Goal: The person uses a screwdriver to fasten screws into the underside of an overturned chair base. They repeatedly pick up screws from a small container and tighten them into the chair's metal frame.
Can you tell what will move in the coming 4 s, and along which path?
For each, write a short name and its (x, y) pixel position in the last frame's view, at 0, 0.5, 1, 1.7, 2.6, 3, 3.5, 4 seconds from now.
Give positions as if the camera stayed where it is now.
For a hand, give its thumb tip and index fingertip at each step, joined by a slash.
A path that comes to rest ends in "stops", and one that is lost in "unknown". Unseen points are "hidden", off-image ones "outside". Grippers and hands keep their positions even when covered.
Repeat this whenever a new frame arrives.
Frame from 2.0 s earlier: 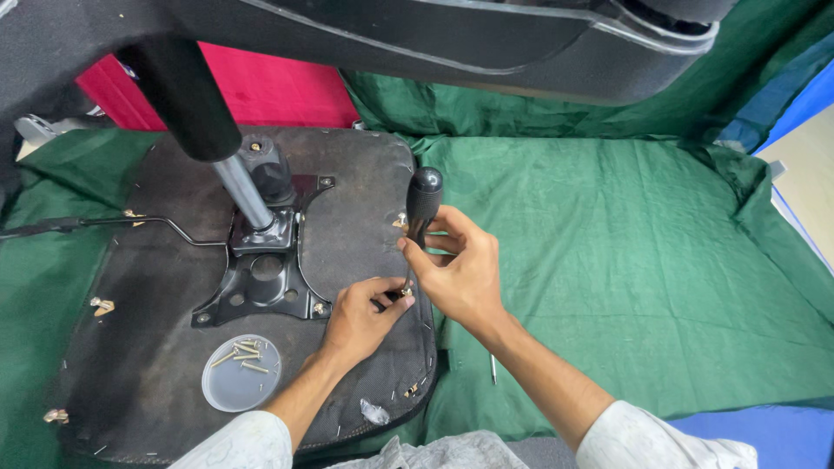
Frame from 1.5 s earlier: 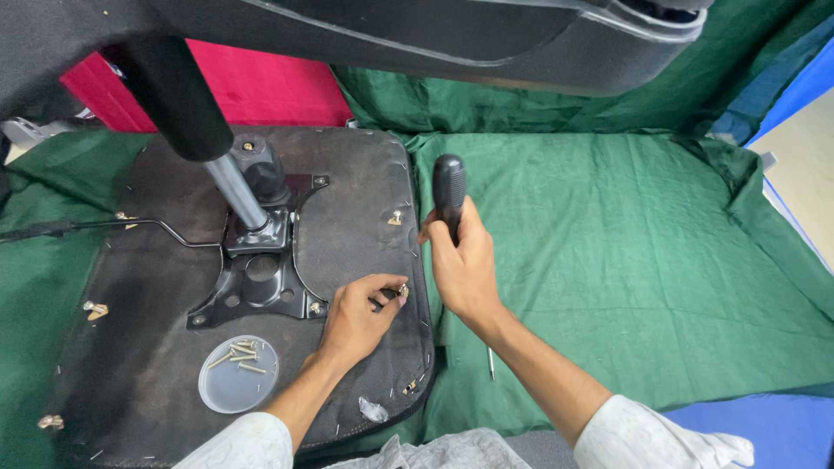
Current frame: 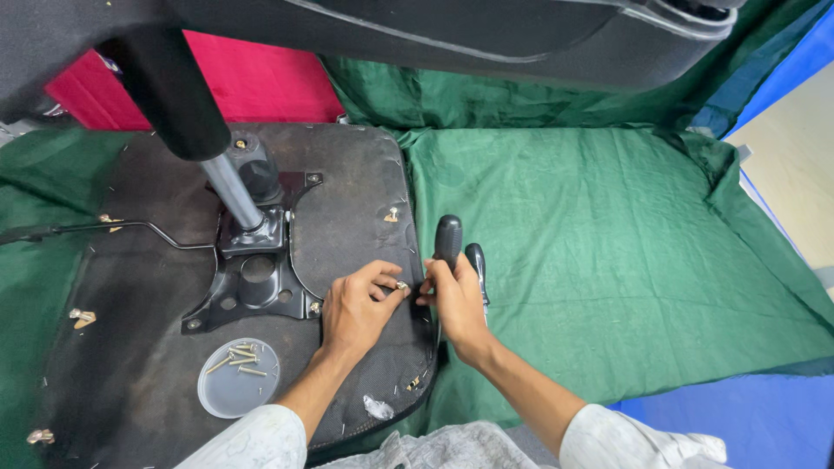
large black-handled screwdriver: (444, 271) (448, 228) (432, 233) (420, 231) (413, 226) (448, 209) (421, 278) (420, 278)
right hand: (431, 259)/(427, 267) (429, 217)/(441, 217) (394, 223)/(431, 226) (382, 226)/(413, 219) (383, 223)/(416, 221) (430, 211)/(434, 190) (401, 277)/(416, 279) (398, 280)/(414, 277)

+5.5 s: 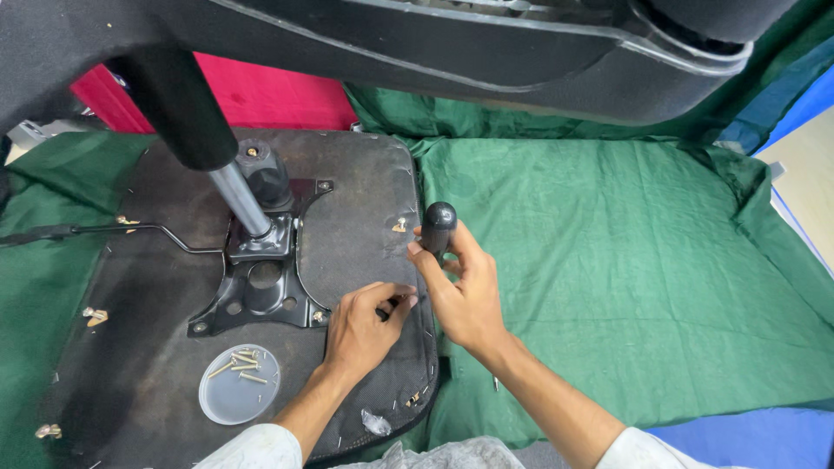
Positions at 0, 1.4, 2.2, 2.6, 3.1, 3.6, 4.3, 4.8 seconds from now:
large black-handled screwdriver: (431, 248) (440, 243) (407, 243) (429, 246) (465, 251) (437, 301) (449, 298) (441, 308)
metal screw: (409, 298) (409, 300) hidden hidden (406, 296) (402, 301) (401, 299) (401, 314)
left hand: (412, 301)/(410, 290) (416, 306)/(406, 289) (414, 306)/(405, 296) (412, 305)/(408, 289) (412, 302)/(409, 289) (400, 307)/(405, 284) (406, 301)/(399, 278) (398, 313)/(390, 280)
right hand: (416, 249)/(420, 229) (421, 237)/(425, 222) (392, 252)/(411, 226) (412, 252)/(418, 226) (441, 246)/(448, 251) (406, 298)/(425, 303) (421, 293)/(424, 295) (403, 316)/(423, 312)

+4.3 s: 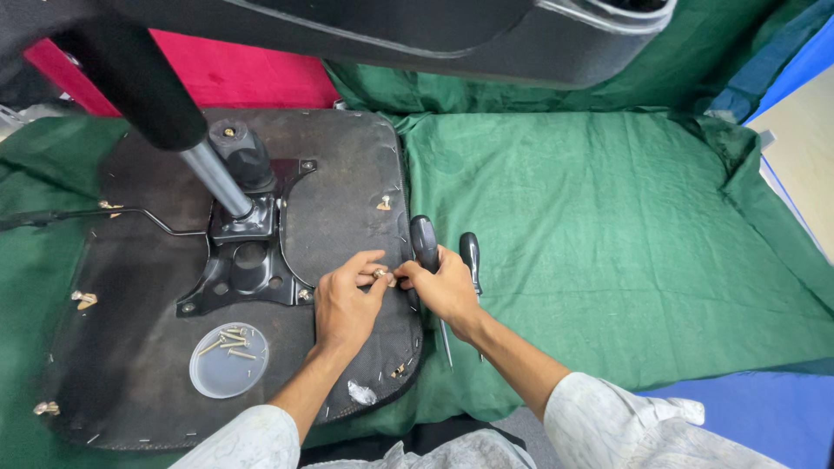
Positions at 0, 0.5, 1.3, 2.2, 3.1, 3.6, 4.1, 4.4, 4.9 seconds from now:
large black-handled screwdriver: (430, 271) (422, 281) (368, 292) (202, 285) (191, 272) (201, 272) (203, 275) (217, 268) (217, 273)
metal screw: (383, 274) (383, 288) (317, 288) (157, 288) (172, 273) (179, 275) (184, 281) stops
left hand: (388, 275)/(381, 253) (380, 287)/(372, 255) (320, 296)/(317, 273) (159, 294)/(152, 275) (177, 284)/(177, 270) (185, 284)/(180, 275) (188, 287)/(186, 280) (193, 300)/(180, 267) (205, 303)/(199, 261)
right hand: (403, 267)/(405, 269) (384, 289)/(405, 285) (323, 282)/(346, 297) (168, 286)/(180, 281) (164, 276)/(174, 273) (177, 283)/(185, 276) (177, 281)/(189, 275) (197, 274)/(198, 269) (199, 276)/(207, 274)

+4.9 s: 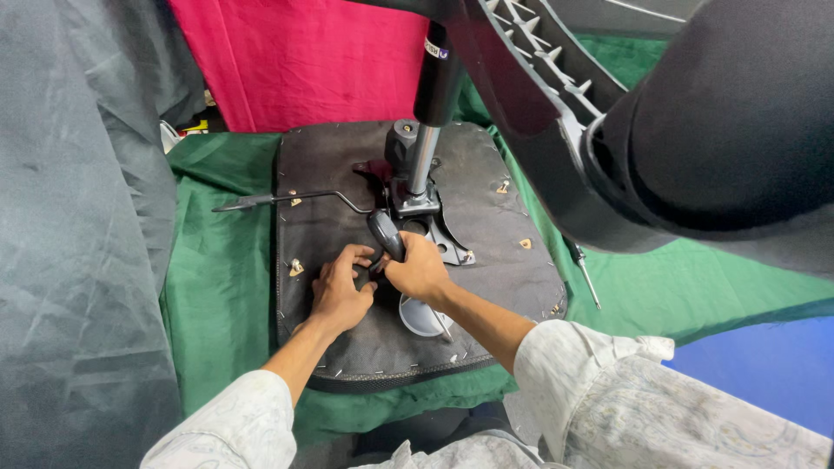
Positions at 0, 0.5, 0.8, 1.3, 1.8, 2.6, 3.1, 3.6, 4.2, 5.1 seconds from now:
large black-handled screwdriver: (400, 259) (397, 259) (394, 257) (376, 216) (386, 197) (389, 202) (389, 199) (378, 200) (384, 200) (379, 204)
left hand: (374, 289)/(369, 253) (382, 279)/(374, 261) (381, 278)/(378, 260) (388, 282)/(380, 259) (389, 282)/(376, 258) (379, 269)/(375, 259) stops
right hand: (387, 262)/(390, 260) (379, 264)/(391, 260) (374, 257)/(394, 260) (354, 210)/(376, 211) (364, 186)/(378, 178) (377, 202)/(387, 185) (383, 194)/(391, 173) (367, 201)/(370, 173) (373, 203)/(374, 172) (355, 220)/(396, 211)

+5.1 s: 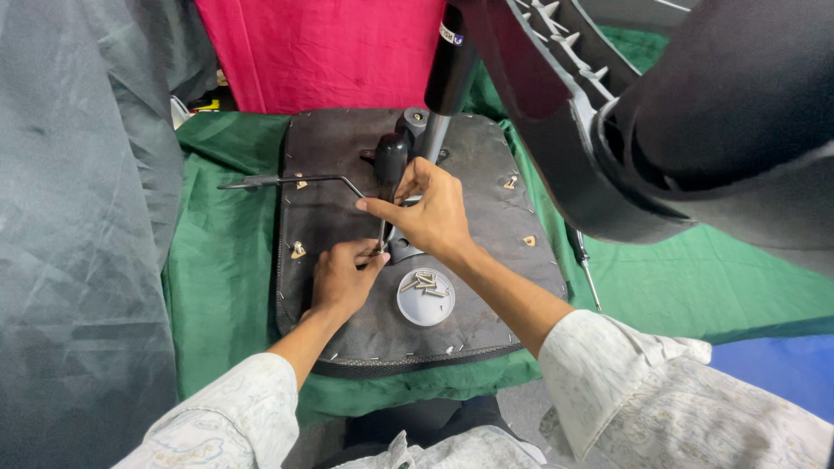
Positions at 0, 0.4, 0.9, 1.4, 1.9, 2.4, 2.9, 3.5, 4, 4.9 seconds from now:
large black-handled screwdriver: (387, 190) (403, 172) (417, 224) (443, 246) (434, 256) (391, 189) (393, 195) (415, 197) (409, 197) (395, 195)
left hand: (385, 256)/(379, 245) (382, 254)/(378, 246) (380, 254)/(377, 244) (374, 279)/(375, 264) (387, 272)/(373, 261) (381, 261)/(374, 248) stops
right hand: (362, 205)/(403, 198) (382, 176)/(402, 180) (405, 225)/(411, 227) (436, 254)/(439, 254) (417, 267)/(425, 263) (374, 193)/(390, 178) (379, 197)/(393, 187) (401, 203)/(409, 184) (399, 204)/(411, 167) (379, 208)/(397, 192)

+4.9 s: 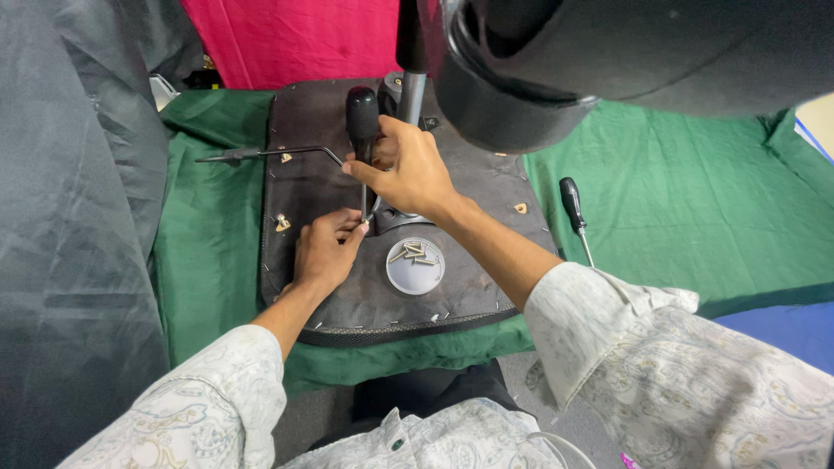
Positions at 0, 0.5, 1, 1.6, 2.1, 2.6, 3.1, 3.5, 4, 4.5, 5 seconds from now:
large black-handled screwdriver: (364, 154) (376, 165) (392, 157) (380, 144) (369, 148) (369, 149) (361, 151) (356, 158) (355, 151) (365, 150) (354, 153)
right hand: (347, 167)/(366, 150) (341, 166)/(377, 152) (362, 157)/(390, 150) (353, 129)/(381, 131) (343, 139)/(382, 140) (345, 142)/(378, 138) (357, 169)/(372, 138) (344, 176)/(375, 142) (332, 163)/(356, 149) (353, 156)/(369, 156) (335, 168)/(361, 151)

